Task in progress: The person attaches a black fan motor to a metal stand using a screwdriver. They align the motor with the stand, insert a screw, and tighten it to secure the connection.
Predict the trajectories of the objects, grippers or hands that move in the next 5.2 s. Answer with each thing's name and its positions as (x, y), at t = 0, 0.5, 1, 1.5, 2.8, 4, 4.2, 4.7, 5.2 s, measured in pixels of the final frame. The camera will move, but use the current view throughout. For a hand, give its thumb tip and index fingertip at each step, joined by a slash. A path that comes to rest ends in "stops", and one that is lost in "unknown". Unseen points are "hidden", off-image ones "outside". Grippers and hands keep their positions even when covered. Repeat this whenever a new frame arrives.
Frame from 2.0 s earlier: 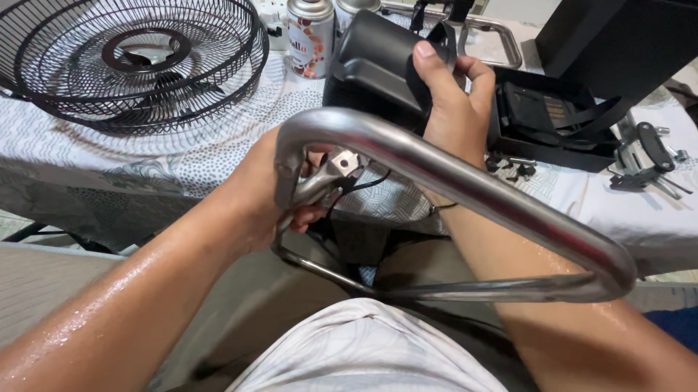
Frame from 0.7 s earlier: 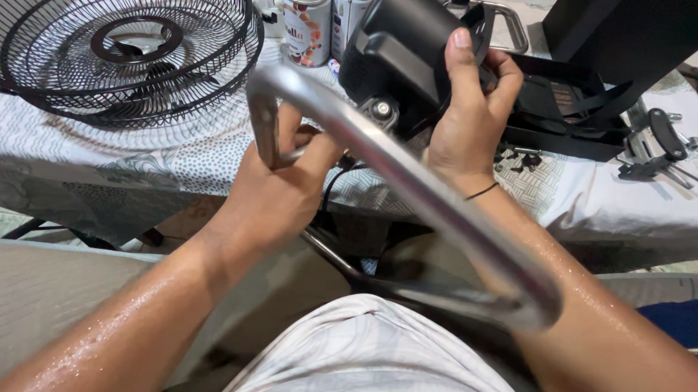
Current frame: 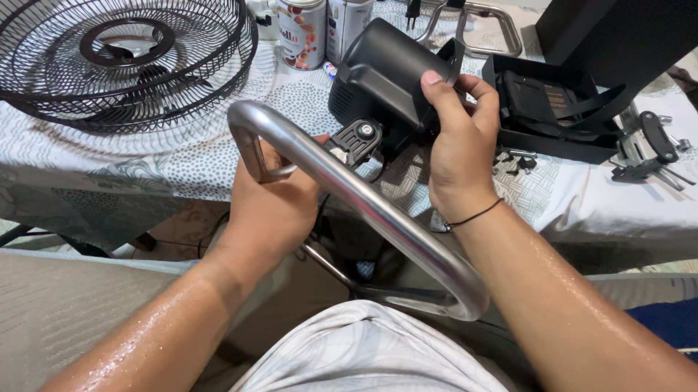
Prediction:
black fan motor: (387, 82) (401, 71) (417, 80) (401, 88) (406, 90) (412, 98) (413, 100) (413, 88) (396, 89)
chrome tubular fan stand: (360, 207) (420, 128) (505, 136) (438, 162) (346, 154) (340, 253) (342, 266) (343, 259) (289, 224)
long silver bolt: hidden hidden (537, 149) (537, 149) (593, 147) (360, 171) (352, 170) (346, 148) (412, 113)
left hand: (321, 158)/(324, 147) (324, 112)/(321, 134) (346, 81)/(332, 89) (331, 105)/(318, 111) (323, 101)/(313, 115) (303, 177)/(316, 144) (306, 182)/(328, 144) (320, 196)/(312, 142) (305, 166)/(301, 122)
right hand: (436, 79)/(456, 75) (448, 111)/(458, 79) (519, 175)/(530, 170) (540, 173)/(549, 163) (572, 156)/(570, 145) (366, 179)/(352, 164) (367, 181)/(351, 165) (360, 144)/(344, 136) (433, 115)/(415, 108)

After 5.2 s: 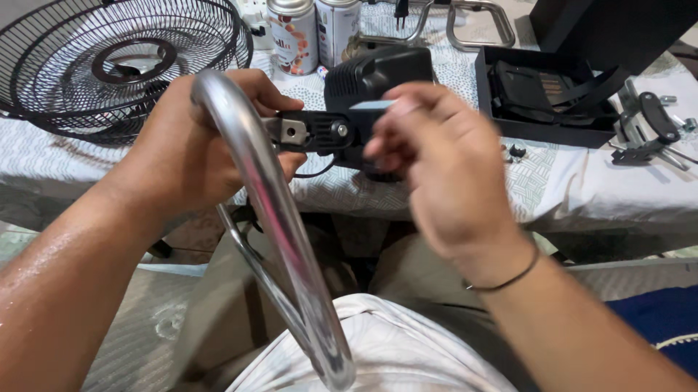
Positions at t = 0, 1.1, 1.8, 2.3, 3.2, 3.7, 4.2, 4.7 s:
black fan motor: (376, 87) (430, 61) (385, 78) (383, 79) (374, 82) (353, 70) (306, 52) (334, 85)
chrome tubular fan stand: (281, 223) (387, 261) (342, 299) (398, 298) (353, 329) (346, 347) (452, 179) (487, 266)
long silver bolt: (371, 106) hidden hidden hidden hidden (451, 120) hidden hidden
left hand: (293, 166)/(288, 125) (377, 205)/(358, 158) (274, 168)/(310, 164) (319, 179)/(329, 182) (366, 136)/(378, 173) (347, 123)/(364, 152) (330, 86)/(357, 132) (343, 143)/(364, 183)
right hand: (410, 109)/(394, 104) outside/(461, 14) outside/(413, 19) outside/(406, 11) outside (483, 104)/(466, 108) (535, 192)/(486, 189) (485, 159)/(494, 223)

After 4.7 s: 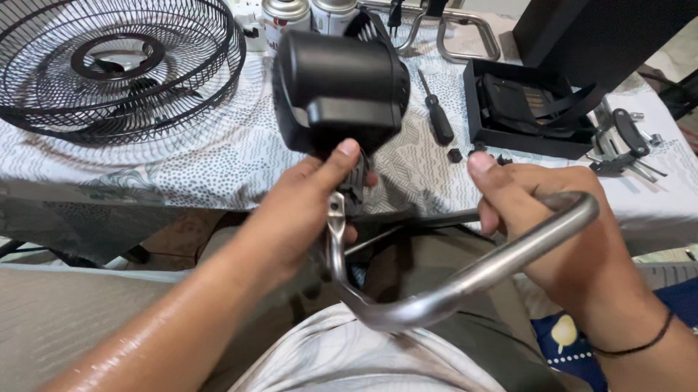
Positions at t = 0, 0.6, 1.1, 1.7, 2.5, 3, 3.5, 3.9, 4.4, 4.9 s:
black fan motor: (340, 89) (301, 84) (268, 87) (280, 89) (259, 114) (266, 111) (270, 109) (274, 106) (277, 101) (285, 101)
chrome tubular fan stand: (485, 270) (471, 159) (499, 146) (498, 141) (476, 201) (478, 205) (490, 207) (503, 212) (507, 222) (515, 251)
long silver bolt: hidden (414, 231) hidden hidden (410, 197) (358, 176) (345, 189) (343, 193) (342, 197) hidden
left hand: (347, 147)/(364, 187) (327, 111)/(359, 149) (332, 117)/(346, 122) (342, 137)/(349, 147) (323, 173)/(327, 171) (329, 168)/(338, 169) (332, 168)/(336, 171) (332, 168)/(340, 171) (336, 170)/(343, 171) (352, 169)/(349, 174)
right hand: (484, 168)/(490, 229) (351, 255)/(371, 227) (348, 223)/(374, 239) (356, 233)/(386, 242) (418, 203)/(393, 180) (361, 178)/(365, 156) (358, 196)/(356, 182) (346, 197)/(347, 185) (346, 183)/(365, 177) (362, 192)/(351, 185)

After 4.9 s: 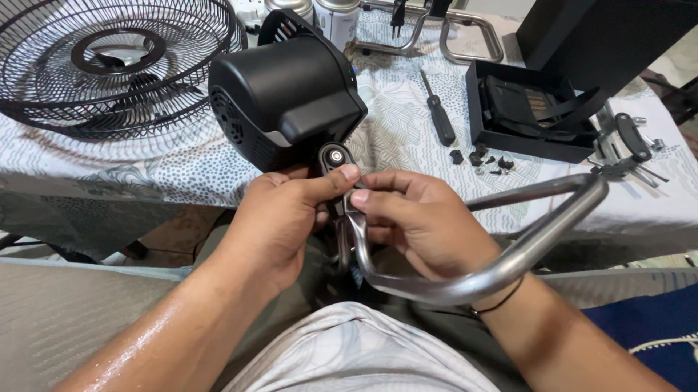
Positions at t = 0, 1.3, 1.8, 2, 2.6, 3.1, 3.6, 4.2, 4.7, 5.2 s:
black fan motor: (287, 100) (310, 68) (260, 77) (277, 98) (301, 71) (335, 86) (326, 86) (343, 90) (342, 85) (353, 84)
chrome tubular fan stand: (518, 256) (371, 284) (312, 245) (327, 250) (338, 320) (345, 324) (331, 291) (364, 334) (382, 325) (392, 311)
long silver bolt: hidden hidden hidden hidden (345, 181) (369, 190) (364, 184) (386, 193) hidden hidden
small silver nut: hidden hidden hidden hidden (481, 166) (481, 166) (484, 165) (410, 198) (384, 187) hidden
left hand: (354, 170)/(351, 175) (365, 152)/(380, 159) (316, 150)/(346, 161) (321, 170)/(348, 173) (334, 162)/(339, 159) (352, 158)/(366, 170) (352, 155)/(359, 171) (376, 163)/(376, 179) (379, 154)/(383, 177) (386, 153)/(382, 180)
right hand: (363, 193)/(352, 186) (424, 153)/(407, 173) (483, 206)/(480, 194) (443, 200)/(435, 171) (400, 228)/(386, 219) (423, 239)/(414, 227) (485, 167)/(488, 161) (422, 196)/(417, 193) (395, 191)/(393, 182) (397, 189)/(412, 177)

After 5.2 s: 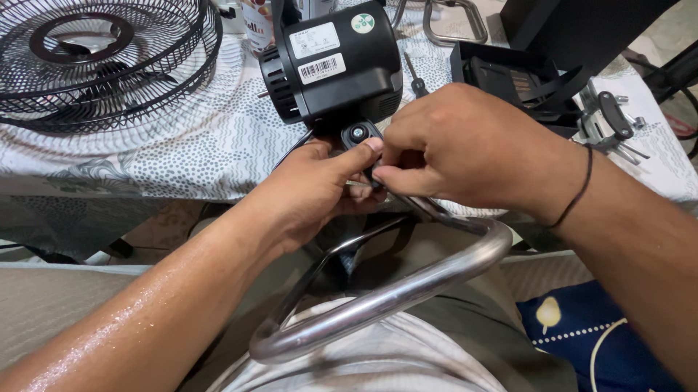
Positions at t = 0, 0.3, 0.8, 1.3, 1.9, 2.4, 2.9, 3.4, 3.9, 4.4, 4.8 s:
black fan motor: (336, 68) (332, 68) (339, 63) (332, 58) (306, 57) (326, 56) (324, 54) (317, 61) (323, 66) stops
chrome tubular fan stand: (382, 299) (380, 299) (372, 258) (349, 298) (342, 259) (342, 251) (345, 251) (329, 244) (333, 249) stops
black-handled screwdriver: (417, 83) (417, 83) (417, 83) (417, 83) (417, 83) (417, 83) (422, 91) (448, 146) (445, 179) stops
left hand: (372, 139)/(369, 167) (371, 140)/(371, 172) (372, 133)/(364, 159) (364, 137)/(365, 164) (336, 168)/(348, 158) (332, 167)/(367, 133) (320, 164)/(360, 131) (310, 164)/(355, 138) (318, 178)/(360, 150) (315, 178)/(359, 154) (318, 181)/(361, 158)
right hand: (385, 175)/(399, 163) (387, 177)/(398, 164) (388, 166)/(393, 153) (417, 154)/(408, 153) (392, 226)/(390, 225) (403, 243)/(412, 225) (408, 115)/(438, 106) (487, 143)/(471, 141) (466, 173)/(460, 174) (469, 168)/(464, 171) (464, 178)/(460, 166)

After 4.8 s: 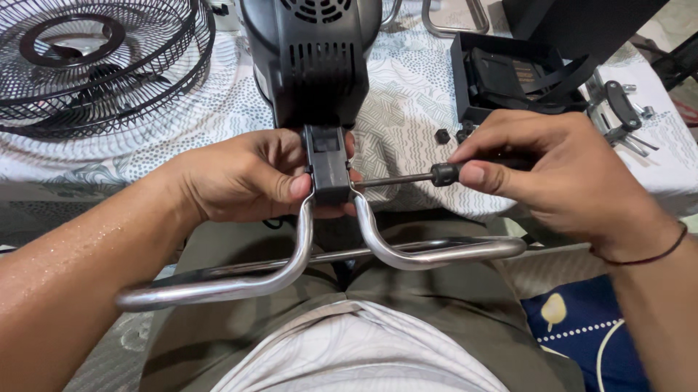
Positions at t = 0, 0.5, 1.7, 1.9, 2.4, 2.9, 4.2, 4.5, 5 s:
black fan motor: (313, 63) (312, 55) (325, 60) (318, 53) (315, 58) (317, 57) (323, 61) (323, 55) (324, 50)
black-handled screwdriver: (443, 174) (446, 173) (439, 169) (428, 158) (430, 156) (431, 151) (430, 156) (429, 146) (427, 160)
left hand: (311, 183)/(357, 157) (312, 177)/(352, 147) (296, 161)/(346, 152) (295, 143)/(342, 145) (299, 156)/(296, 176) (310, 153)/(306, 182) (297, 166)/(300, 156) (296, 156)/(304, 156) (300, 165)/(305, 158)
right hand: (464, 178)/(460, 164) (460, 193)/(455, 178) (453, 174)/(445, 172) (441, 160)/(436, 164) (439, 170)/(434, 156) (435, 175)/(436, 146) (423, 146)/(432, 177) (434, 163)/(431, 155) (440, 165)/(438, 172)

